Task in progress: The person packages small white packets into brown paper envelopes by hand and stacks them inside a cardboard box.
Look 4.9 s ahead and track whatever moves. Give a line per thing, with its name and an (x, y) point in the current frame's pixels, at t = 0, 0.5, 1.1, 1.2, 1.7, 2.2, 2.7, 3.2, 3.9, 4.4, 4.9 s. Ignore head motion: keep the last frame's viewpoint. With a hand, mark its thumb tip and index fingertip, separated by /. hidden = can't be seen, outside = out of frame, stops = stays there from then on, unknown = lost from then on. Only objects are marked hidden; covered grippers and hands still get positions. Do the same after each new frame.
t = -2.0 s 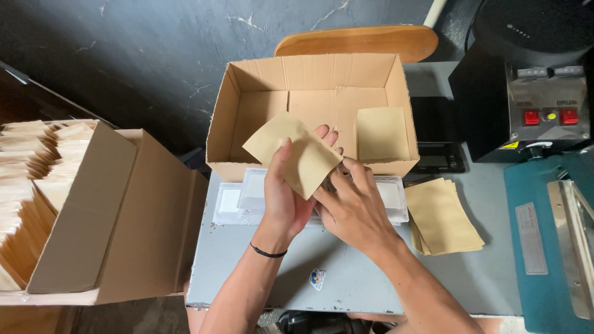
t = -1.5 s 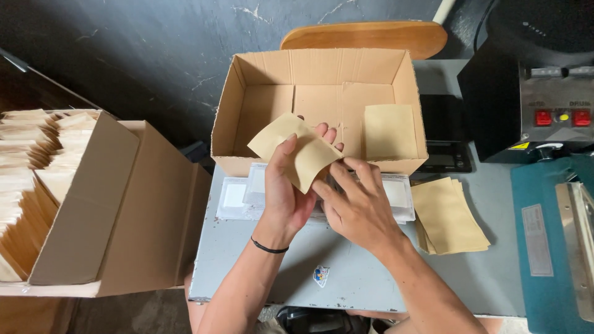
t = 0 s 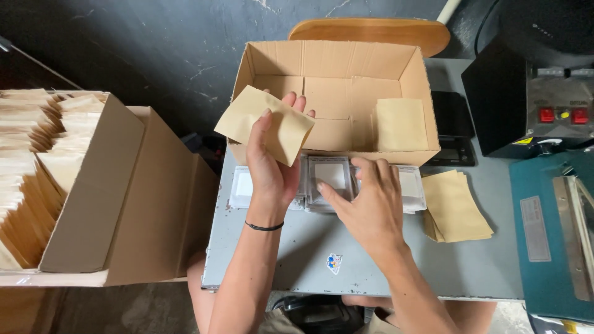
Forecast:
brown paper envelope: (265, 125) (274, 127) (280, 126) (281, 126) (280, 126) (295, 127) (303, 128) (306, 129) (323, 131) (330, 130) (353, 123)
small white packet: (329, 180) (329, 178) (334, 174) (345, 167) (360, 144) (358, 163) (355, 169) (354, 173) (356, 175) (358, 173) (397, 164)
left hand: (270, 113)/(278, 96) (283, 120)/(290, 102) (289, 118)/(303, 106) (287, 116)/(303, 103) (278, 111)/(300, 99) (300, 116)/(318, 103) (309, 119)/(325, 106) (313, 119)/(332, 105) (337, 126)/(351, 106) (346, 127)/(356, 102) (347, 130)/(319, 105)
right hand: (321, 184)/(357, 162) (312, 188)/(349, 157) (343, 170)/(355, 143) (353, 161)/(370, 135) (368, 132)/(361, 133) (366, 148)/(357, 142) (365, 154)/(358, 145) (361, 158)/(354, 147) (365, 158)/(365, 135) (366, 158)/(368, 137) (382, 147)/(386, 144)

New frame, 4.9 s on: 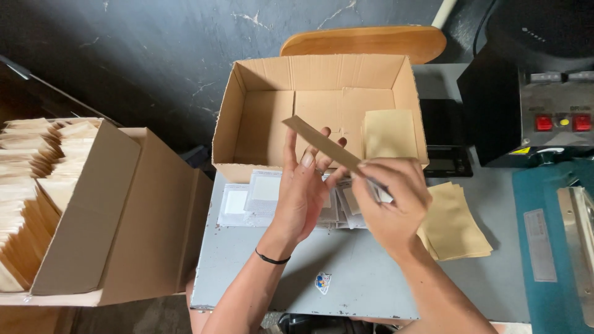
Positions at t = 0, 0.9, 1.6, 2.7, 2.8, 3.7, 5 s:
brown paper envelope: (325, 145) (305, 154) (293, 161) (296, 164) (296, 164) (301, 164) (350, 128)
small white packet: (375, 185) (325, 195) (311, 200) (309, 199) (308, 199) hidden hidden
left hand: (312, 156)/(295, 125) (303, 149)/(328, 133) (262, 140)/(273, 118) (266, 141)/(283, 121) (266, 140)/(283, 121) (281, 143)/(296, 120) (340, 168)/(338, 171)
right hand: (357, 168)/(358, 166) (344, 182)/(330, 190) (333, 189)/(317, 195) (325, 193)/(314, 188) (325, 193)/(314, 188) (321, 200)/(325, 196) (357, 166)/(359, 177)

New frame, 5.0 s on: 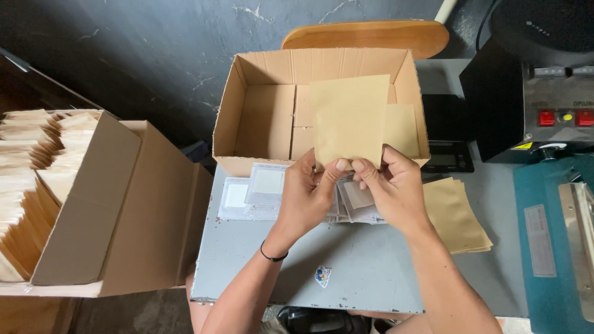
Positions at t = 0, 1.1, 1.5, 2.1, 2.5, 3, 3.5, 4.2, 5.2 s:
brown paper envelope: (350, 121) (334, 136) (341, 144) (361, 190) (360, 163) (382, 106) (396, 129) stops
left hand: (340, 160)/(338, 164) (339, 152)/(330, 146) (311, 141)/(324, 152) (362, 193)/(358, 184) (357, 162)/(350, 167) (380, 107)/(359, 122) (381, 133)/(375, 122) (385, 128)/(371, 122) (394, 227)/(406, 220)
right hand: (357, 159)/(359, 170) (363, 161)/(367, 173) (387, 145)/(384, 163) (376, 149)/(382, 147) (385, 151)/(389, 168) (484, 119)/(471, 133) (477, 121)/(467, 133) (470, 122)/(462, 133) (453, 197)/(449, 189)

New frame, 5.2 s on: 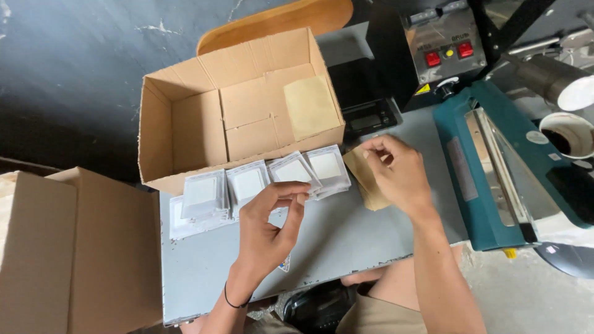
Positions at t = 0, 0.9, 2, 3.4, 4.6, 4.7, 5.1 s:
brown paper envelope: (368, 178) (382, 169) (390, 129) (215, 117) (222, 118) (225, 117) (238, 128)
left hand: (299, 198)/(308, 188) (369, 222)/(377, 190) (361, 225)/(369, 210) (248, 153)/(238, 137) (253, 151)/(244, 136) (255, 154)/(245, 139) (192, 139)/(184, 123)
right hand: (367, 154)/(362, 147) (379, 187)/(406, 164) (411, 137)/(421, 134) (247, 158)/(239, 140) (256, 153)/(255, 147) (260, 152)/(263, 151) (286, 142)/(283, 139)

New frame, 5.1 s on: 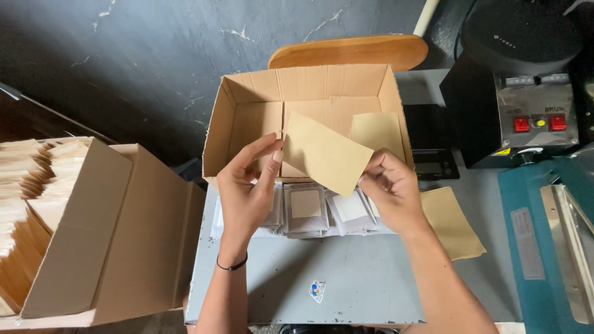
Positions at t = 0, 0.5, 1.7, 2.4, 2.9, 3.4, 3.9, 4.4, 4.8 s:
brown paper envelope: (326, 153) (320, 160) (328, 160) (298, 169) (286, 168) (296, 168) (281, 165) (276, 166) (238, 158)
left hand: (281, 154)/(277, 137) (277, 155)/(281, 156) (286, 160)/(288, 161) (279, 149)/(301, 130) (260, 149)/(253, 124) (275, 152)/(310, 132) (278, 156)/(300, 142) (273, 155)/(288, 145) (235, 147)/(245, 133)
right hand: (360, 176)/(359, 172) (360, 169)/(356, 166) (362, 163)/(360, 177) (330, 184)/(330, 191) (324, 193)/(315, 194) (328, 202)/(325, 204) (320, 202)/(295, 193) (326, 195)/(300, 190) (358, 164)/(349, 159)

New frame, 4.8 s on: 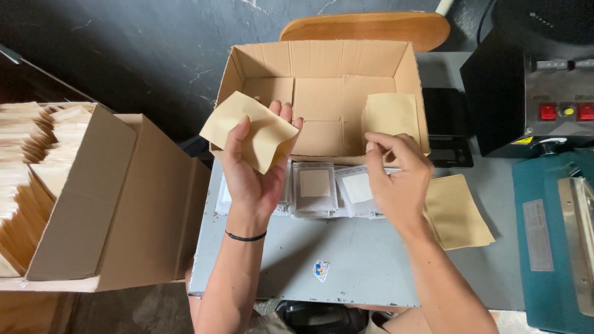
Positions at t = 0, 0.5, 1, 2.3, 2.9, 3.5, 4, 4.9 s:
brown paper envelope: (250, 130) (245, 130) (280, 140) (281, 138) (262, 134) (274, 134) (279, 136) (291, 136)
small white packet: (360, 188) (360, 188) (358, 188) (370, 169) (339, 164) (332, 179) (328, 184) (329, 187)
left hand: (248, 117)/(258, 105) (244, 118)/(257, 104) (291, 133)/(305, 117) (280, 127)/(297, 114) (258, 121)/(272, 101) (277, 127)/(302, 110) (280, 128)/(314, 111) (291, 130)/(335, 113)
right hand: (375, 144)/(366, 137) (377, 170)/(383, 161) (346, 200)/(377, 174) (367, 168)/(371, 165) (344, 162)/(342, 139) (336, 178)/(333, 157) (334, 180)/(330, 161) (338, 183)/(346, 163)

